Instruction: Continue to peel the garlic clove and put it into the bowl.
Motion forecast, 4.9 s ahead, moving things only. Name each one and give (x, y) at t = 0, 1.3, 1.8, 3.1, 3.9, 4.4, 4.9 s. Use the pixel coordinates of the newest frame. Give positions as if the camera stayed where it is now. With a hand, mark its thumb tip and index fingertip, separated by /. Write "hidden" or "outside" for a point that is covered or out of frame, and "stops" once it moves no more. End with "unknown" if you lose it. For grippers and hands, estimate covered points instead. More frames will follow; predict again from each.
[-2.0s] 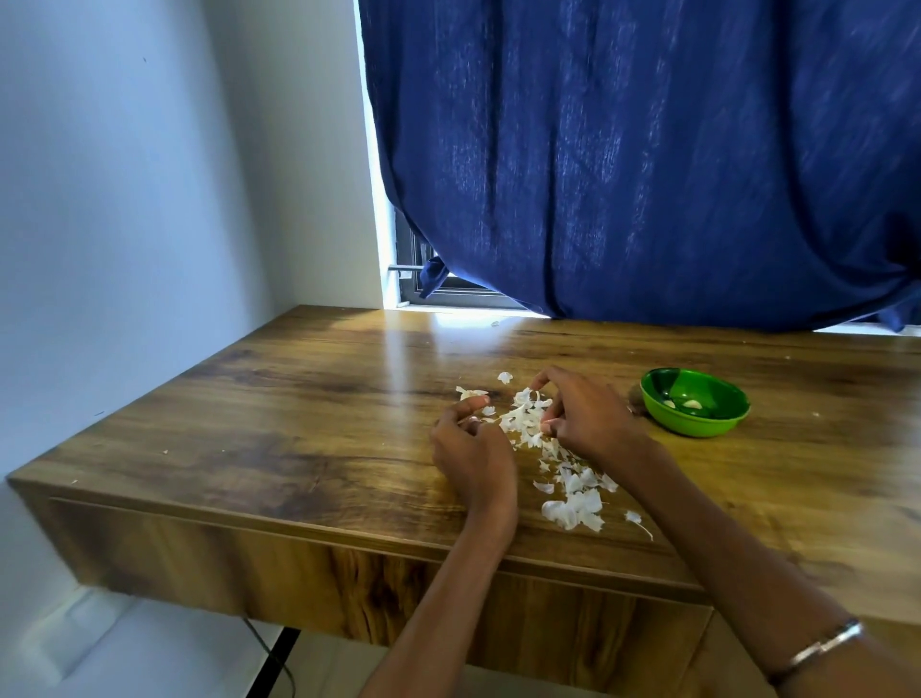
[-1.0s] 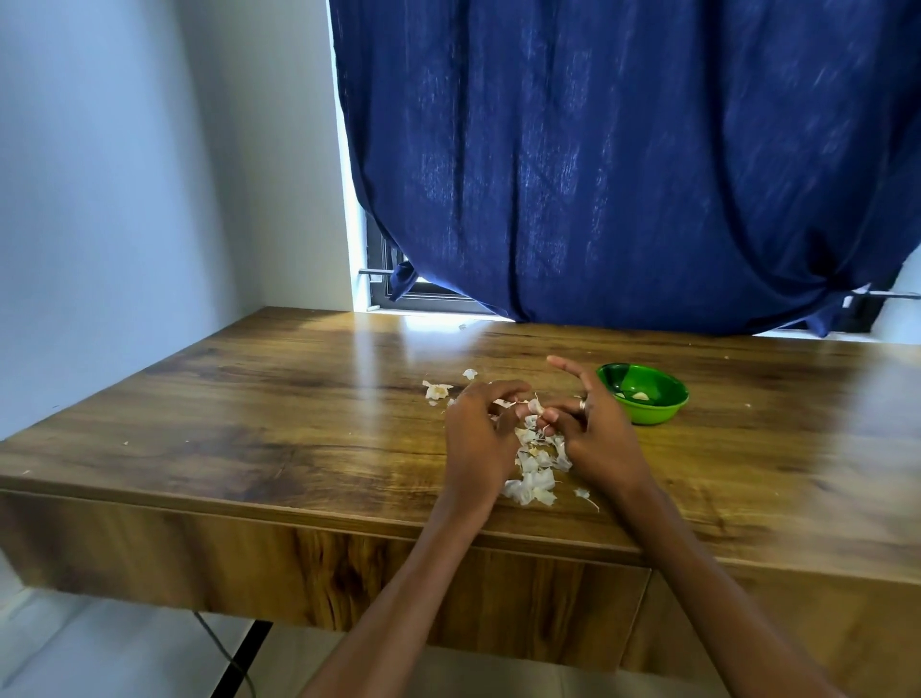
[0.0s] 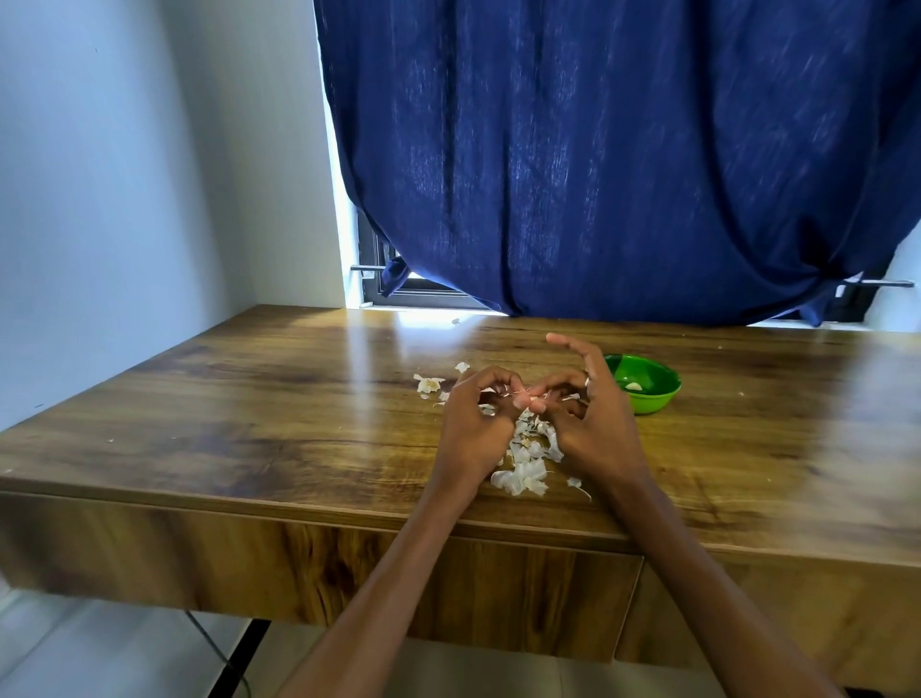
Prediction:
left hand: (525, 396)/(526, 394) (506, 384)/(515, 382) (515, 379)/(508, 366) (517, 382)/(517, 379) (511, 386)/(515, 389) (518, 400)/(518, 398) (521, 404)/(520, 389)

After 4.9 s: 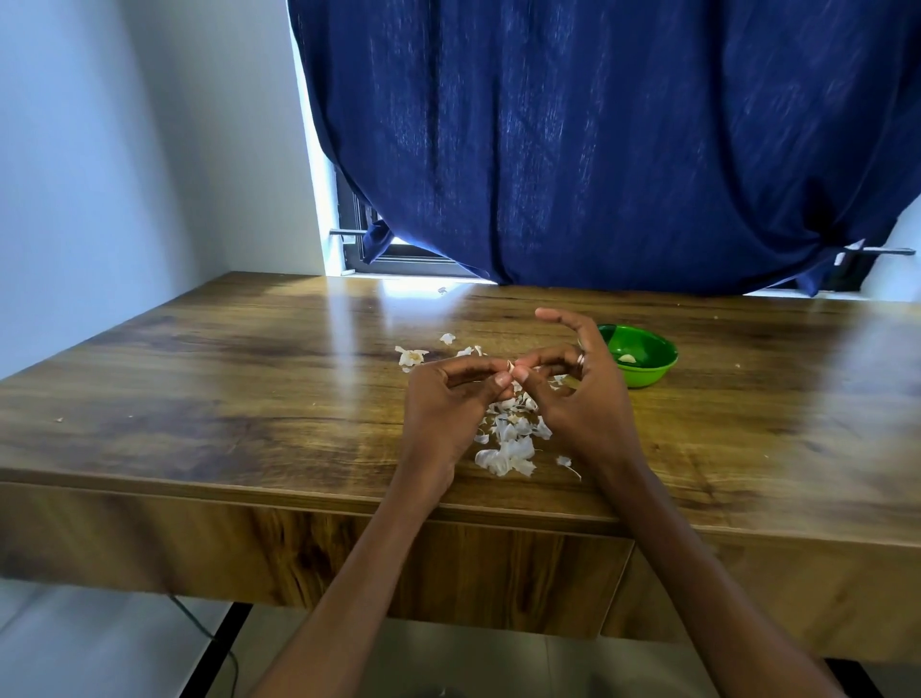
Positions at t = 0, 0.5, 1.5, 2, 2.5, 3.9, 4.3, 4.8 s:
small garlic clove: (512, 368) (519, 374) (504, 368) (510, 371) (515, 372) (534, 373) (529, 364) (529, 371)
left hand: (508, 379)/(507, 362) (508, 377)/(512, 361) (497, 376)/(499, 367) (491, 370)/(500, 357) (509, 378)/(517, 378) (526, 376)/(519, 410) (509, 361)/(519, 356) (521, 381)/(520, 369)
right hand: (512, 371)/(541, 311) (518, 375)/(545, 318) (513, 375)/(527, 338) (516, 372)/(536, 331) (505, 376)/(511, 336) (516, 374)/(521, 358) (530, 360)/(538, 327) (536, 363)/(537, 330)

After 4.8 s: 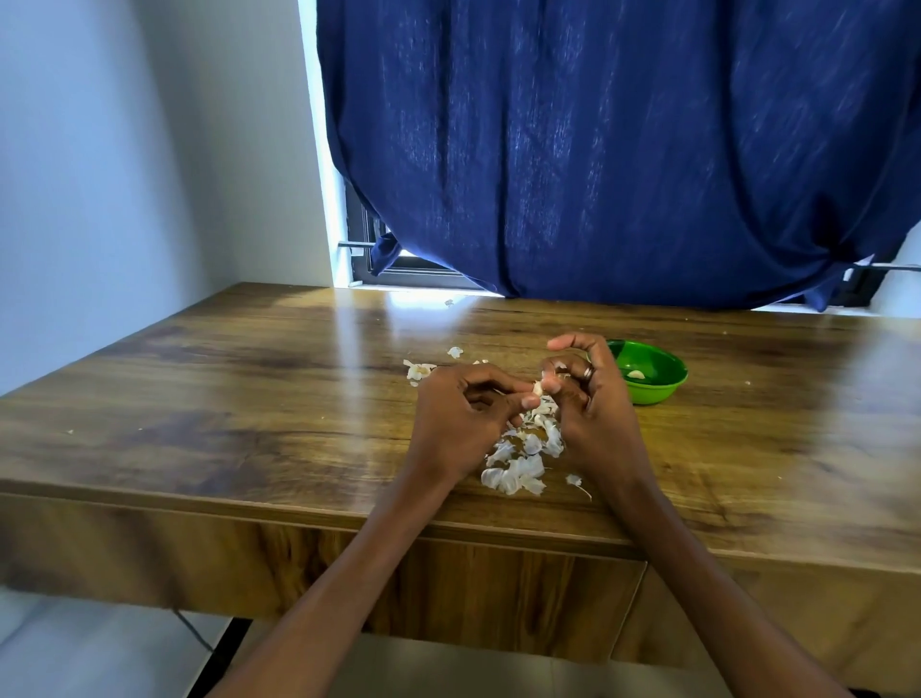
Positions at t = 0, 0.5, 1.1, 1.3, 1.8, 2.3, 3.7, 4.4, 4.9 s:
small garlic clove: (538, 389) (528, 385) (505, 369) (503, 370) (523, 383) (529, 383) (534, 397) (541, 399) (539, 392)
left hand: (531, 398)/(530, 386) (522, 391)/(526, 378) (501, 373)/(497, 367) (502, 375)/(496, 370) (511, 380)/(514, 379) (514, 386)/(517, 381) (503, 390)/(531, 351) (517, 404)/(538, 383) (505, 387)/(532, 341)
right hand: (546, 381)/(547, 347) (533, 382)/(550, 341) (524, 392)/(563, 337) (532, 392)/(562, 341) (517, 393)/(539, 343) (528, 387)/(549, 337) (525, 404)/(524, 364) (531, 413)/(519, 376) (527, 398)/(530, 364)

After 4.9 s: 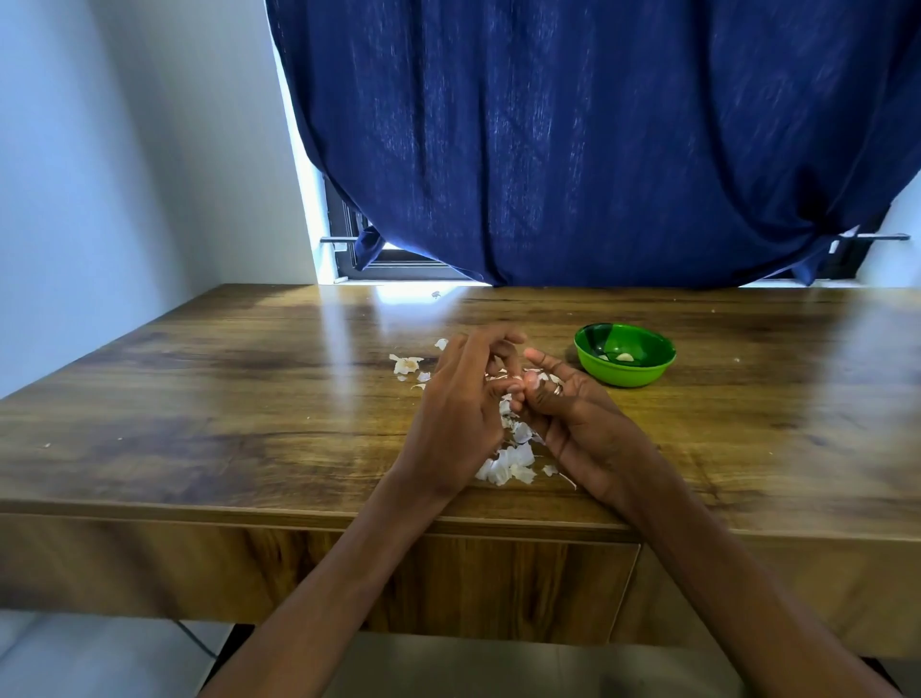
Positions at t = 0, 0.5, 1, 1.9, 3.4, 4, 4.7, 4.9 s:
small garlic clove: (525, 380) (523, 382) (517, 377) (548, 358) hidden hidden hidden hidden
garlic clove with thin stem: hidden hidden hidden hidden (529, 383) (507, 374) (505, 384) (502, 384)
left hand: (491, 376)/(514, 328) (479, 383)/(508, 348) (474, 382)/(504, 349) (489, 359)/(474, 321) (450, 363)/(461, 353) (489, 369)/(505, 357) (479, 374)/(498, 369) (476, 373)/(490, 367)
right hand: (513, 386)/(515, 352) (512, 392)/(512, 358) (513, 388)/(517, 351) (553, 366)/(587, 319) (529, 392)/(497, 351) (503, 373)/(507, 326) (508, 396)/(502, 335) (507, 394)/(497, 338)

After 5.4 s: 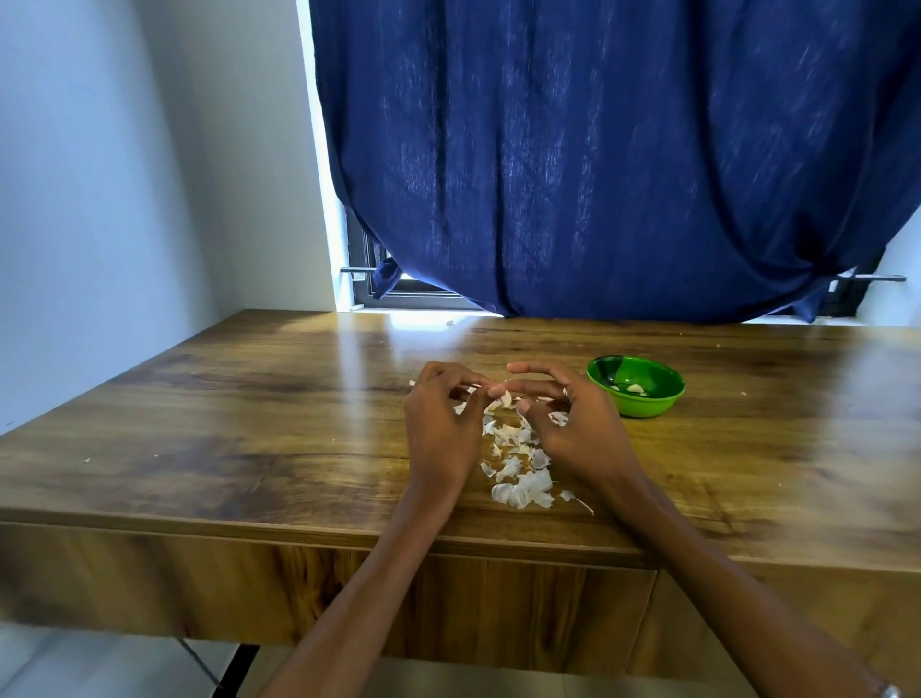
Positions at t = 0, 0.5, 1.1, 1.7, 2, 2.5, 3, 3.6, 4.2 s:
garlic clove with thin stem: (507, 399) (513, 392) (522, 400) (523, 409) (523, 407) (523, 400) (517, 391) (523, 398) (547, 378)
left hand: (498, 385)/(494, 380) (503, 385)/(495, 390) (511, 398)/(514, 392) (507, 414)/(532, 371) (501, 410)/(534, 373) (506, 399)/(533, 362) (504, 389)/(524, 349) (494, 401)/(526, 360) (507, 392)/(531, 375)
right hand: (523, 406)/(511, 367) (513, 403)/(515, 364) (518, 407)/(527, 360) (523, 413)/(525, 366) (526, 409)/(519, 360) (524, 406)/(533, 362) (526, 401)/(541, 356) (531, 411)/(531, 370) (550, 388)/(557, 357)

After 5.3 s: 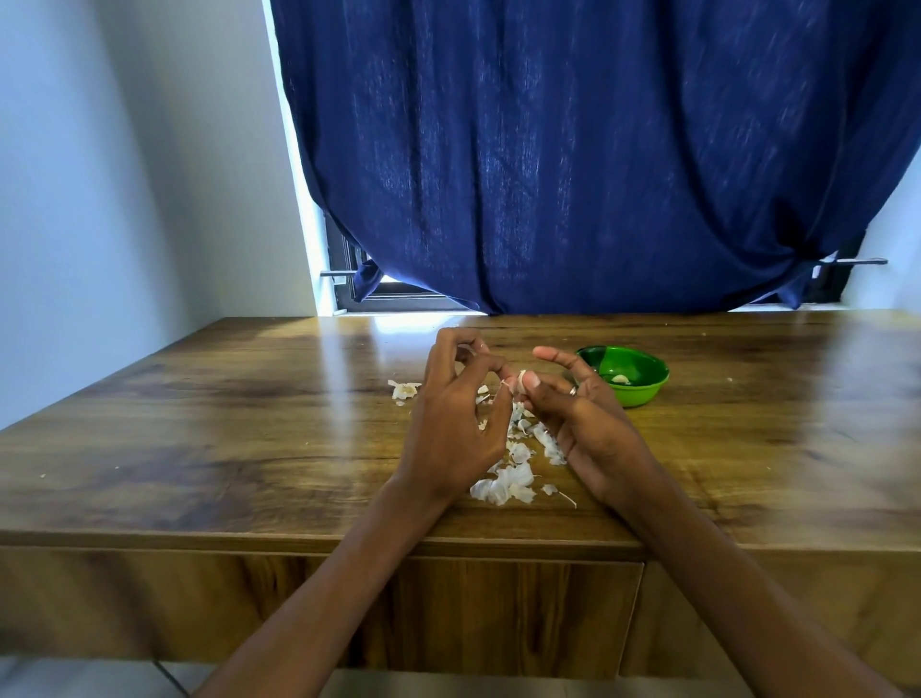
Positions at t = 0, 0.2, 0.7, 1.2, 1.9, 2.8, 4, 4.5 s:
garlic clove with thin stem: (522, 380) (528, 376) (540, 368) (537, 367) (512, 391) (516, 402) (505, 392) (510, 390)
left hand: (510, 383)/(506, 368) (515, 385)/(510, 369) (522, 402)/(514, 388) (491, 379)/(497, 353) (508, 396)/(506, 388) (512, 414)/(503, 406) (499, 386)/(489, 395) (491, 387)/(498, 345)
right hand: (521, 381)/(529, 350) (529, 377)/(536, 347) (545, 370)/(549, 342) (542, 373)/(534, 349) (512, 393)/(514, 362) (512, 405)/(528, 367) (503, 403)/(519, 354) (514, 391)/(528, 351)

